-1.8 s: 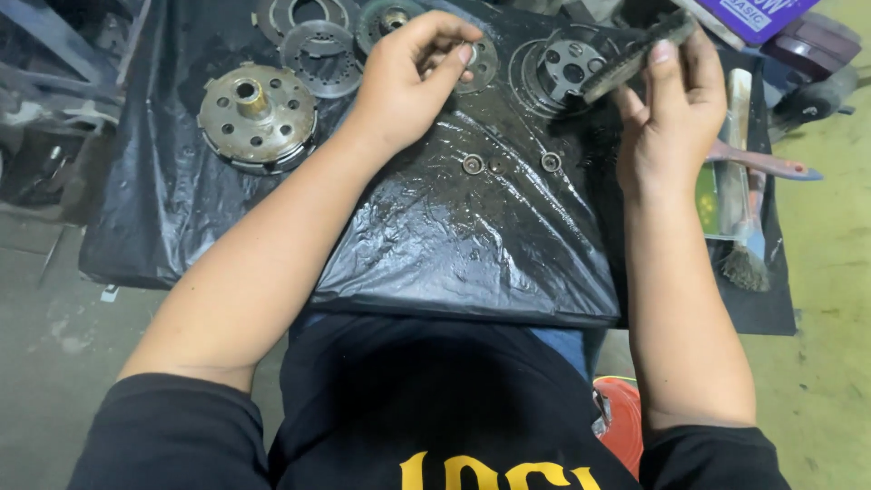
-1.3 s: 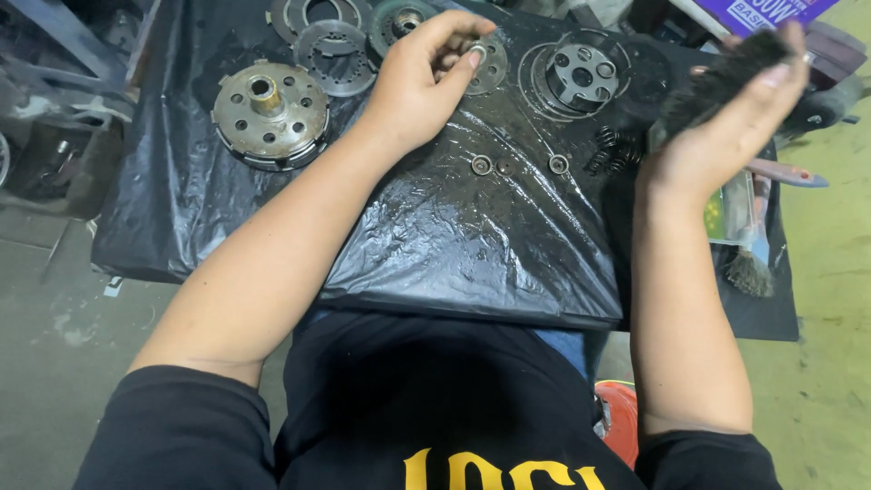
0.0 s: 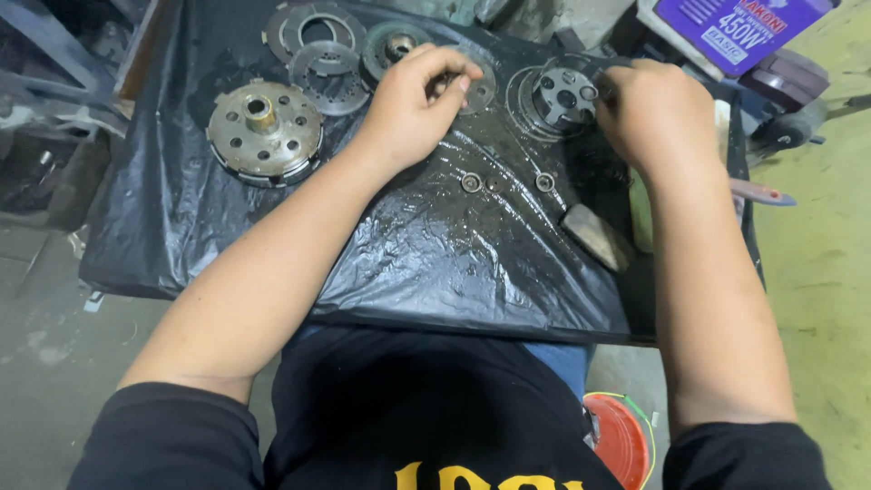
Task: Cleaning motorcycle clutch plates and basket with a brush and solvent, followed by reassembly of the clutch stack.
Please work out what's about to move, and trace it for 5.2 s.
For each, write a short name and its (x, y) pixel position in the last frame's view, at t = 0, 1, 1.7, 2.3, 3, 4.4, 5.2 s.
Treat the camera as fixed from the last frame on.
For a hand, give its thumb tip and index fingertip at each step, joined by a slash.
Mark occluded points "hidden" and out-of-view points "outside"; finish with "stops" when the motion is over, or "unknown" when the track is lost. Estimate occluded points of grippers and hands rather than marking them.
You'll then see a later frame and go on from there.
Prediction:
small metal spring cup: (459, 84) (460, 80) (489, 101) hidden hidden hidden (554, 176)
round perforated clutch plate with brass-colored hub: (264, 127) (264, 127) (264, 127) (264, 127) hidden (278, 103) (272, 96)
left hand: (461, 84)/(479, 77) (463, 85)/(478, 68) (475, 106)/(487, 81) (476, 128)/(475, 82) (358, 146)/(360, 89) (293, 142)/(304, 83) (283, 133)/(302, 81)
right hand: (602, 104)/(613, 99) (517, 115)/(514, 102) (492, 112)/(490, 90) (569, 169)/(584, 164) (570, 175)/(592, 170) (447, 169)/(438, 156) (311, 137)/(328, 127)

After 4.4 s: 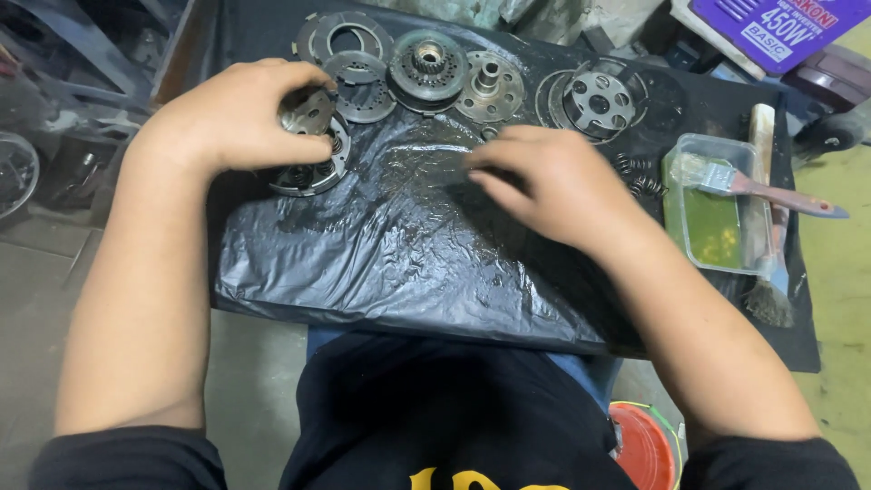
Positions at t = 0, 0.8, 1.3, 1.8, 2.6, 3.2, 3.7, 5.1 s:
round perforated clutch plate with brass-colored hub: (308, 112) (299, 105) (291, 102) (288, 101) (283, 98) (281, 101) (280, 99) (290, 107)
dark coil spring: hidden hidden hidden hidden (325, 161) (325, 161) (325, 161) (354, 133)
left hand: (322, 151)/(332, 92) (312, 143)/(331, 90) (302, 135)/(326, 83) (304, 134)/(322, 88) (299, 131)/(317, 83) (297, 132)/(315, 81) (295, 132)/(316, 77) (307, 143)/(322, 82)
right hand: (475, 178)/(466, 166) (338, 144)/(355, 133) (340, 142)/(351, 126) (328, 137)/(339, 122) (324, 122)/(328, 109) (336, 124)/(338, 124) (347, 170)/(310, 164) (350, 150)/(351, 139)

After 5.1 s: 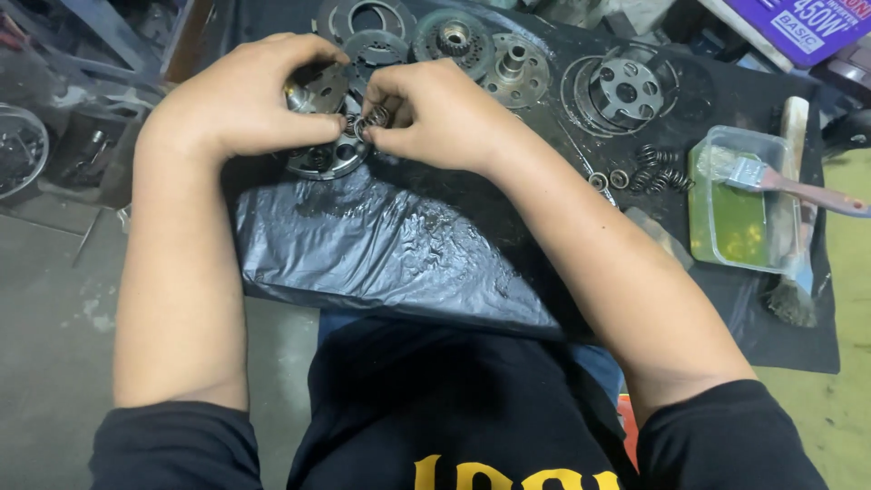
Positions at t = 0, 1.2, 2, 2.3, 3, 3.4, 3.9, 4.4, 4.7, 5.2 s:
small metal spring cup: (361, 128) (391, 116) (560, 137) (604, 142) (627, 142) (580, 139) (581, 139) (582, 148) (580, 141) (575, 149)
round perforated clutch plate with brass-colored hub: (316, 88) (314, 95) (328, 117) (331, 119) (329, 126) stops
dark coil spring: (377, 117) (409, 104) (574, 133) (615, 139) (637, 140) (590, 141) (596, 144) hidden hidden hidden
left hand: (329, 127)/(345, 63) (335, 138)/(344, 66) (356, 152)/(348, 76) (373, 153)/(347, 76) (464, 127)/(449, 49) (567, 148)/(580, 129) (565, 148)/(576, 134) (577, 160)/(579, 148) (568, 154)/(575, 143) (567, 160)/(579, 138)
right hand: (372, 134)/(373, 123) (377, 135)/(392, 107) (541, 153)/(547, 128) (588, 155)/(593, 132) (614, 156)/(614, 128) (588, 148)/(601, 128) (588, 142)/(595, 131) (593, 147)/(598, 149) (579, 154)/(585, 129) (572, 160)/(586, 146)

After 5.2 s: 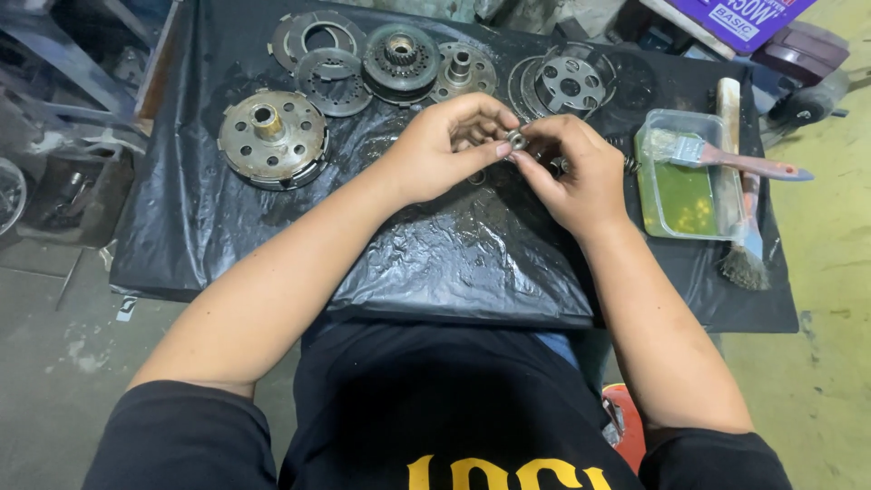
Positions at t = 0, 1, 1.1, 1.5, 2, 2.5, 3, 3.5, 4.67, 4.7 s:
wooden block wire brush: (597, 221) (597, 221) (597, 221) (597, 221) (597, 221) (597, 221) (597, 221) (595, 213) (528, 115) (528, 115)
small metal spring cup: (516, 140) (516, 148) (515, 147) (510, 137) (513, 140) (514, 141) (495, 117) stops
left hand: (508, 151)/(516, 129) (511, 153)/(513, 144) (509, 149)/(516, 140) (507, 142)/(513, 138) (505, 146)/(520, 115) (511, 151)/(521, 132) (495, 129)/(496, 122) (500, 130)/(504, 122) (493, 125)/(493, 122) (493, 126)/(493, 122)
right hand: (516, 151)/(526, 137) (527, 136)/(520, 133) (529, 137)/(519, 137) (517, 148)/(522, 148) (518, 151)/(518, 145) (527, 148)/(521, 145) (559, 145)/(568, 124) (593, 234)/(603, 196) (521, 125)/(529, 86) (521, 124)/(531, 85)

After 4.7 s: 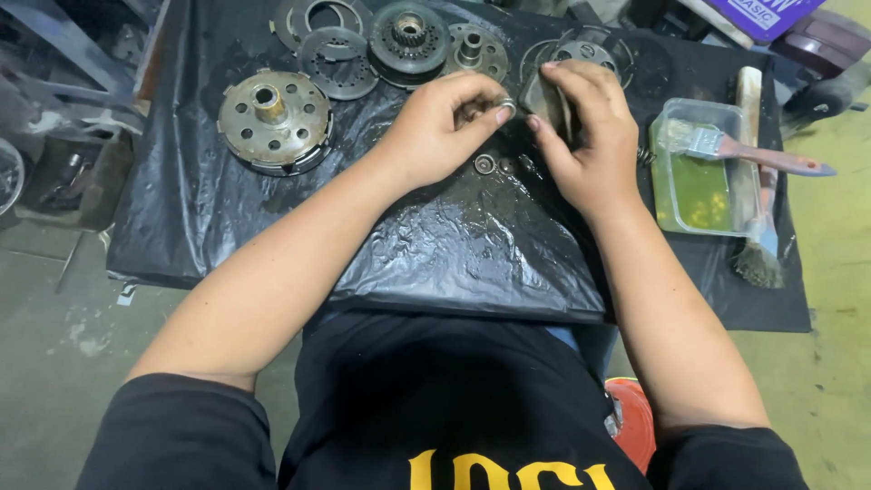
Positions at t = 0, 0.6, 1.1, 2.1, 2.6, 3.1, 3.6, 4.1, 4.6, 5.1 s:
wooden block wire brush: (546, 102) (551, 98) (537, 105) (586, 87) (584, 83) (577, 96) (545, 101) (583, 89) (553, 113) (567, 101)
small metal spring cup: (508, 108) (505, 103) (498, 110) (502, 110) (503, 110) (506, 116) (506, 123) (509, 110) (509, 126) (521, 121)
left hand: (506, 113)/(505, 110) (503, 113)/(507, 104) (503, 122)/(506, 108) (504, 122)/(505, 111) (503, 122)/(506, 110) (509, 128)/(510, 117) (508, 133)/(510, 120) (513, 120)/(512, 106) (511, 134)/(521, 110) (519, 129)/(520, 113)
right hand: (536, 112)/(548, 70) (538, 111)/(556, 63) (527, 124)/(540, 71) (607, 78)/(586, 50) (589, 93)/(606, 42) (580, 98)/(587, 59) (517, 127)/(544, 77) (569, 97)/(587, 54) (525, 135)/(545, 81) (547, 125)/(578, 75)

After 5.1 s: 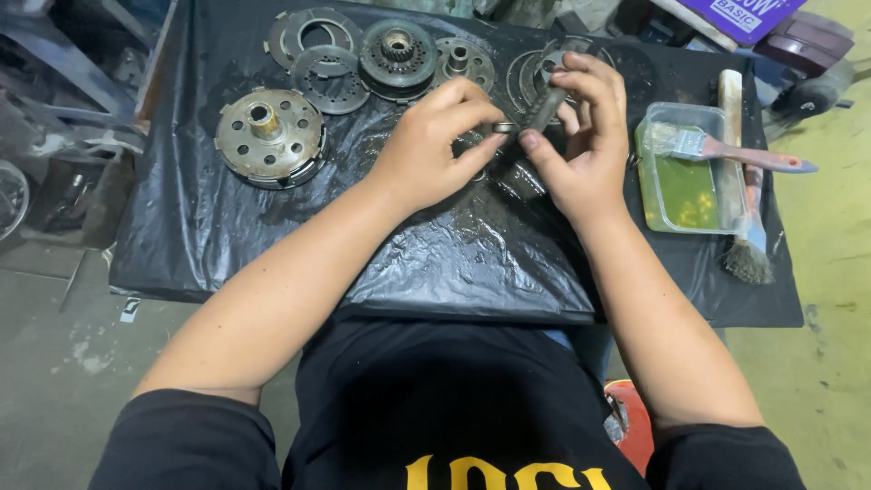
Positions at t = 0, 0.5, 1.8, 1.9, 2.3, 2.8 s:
wooden block wire brush: (543, 108) (536, 106) (531, 109) (513, 123) (523, 114) (541, 103)
small metal spring cup: (504, 128) (497, 126) (494, 128) (482, 133) (488, 126) (489, 118)
left hand: (502, 136)/(502, 121) (495, 137)/(500, 120) (494, 136)/(497, 122) (486, 142)/(495, 121) (490, 134)/(493, 118) (490, 128)/(492, 115)
right hand: (528, 131)/(554, 83) (511, 125)/(538, 88) (505, 126)/(531, 90) (492, 145)/(516, 101) (499, 133)/(523, 93) (525, 119)/(547, 79)

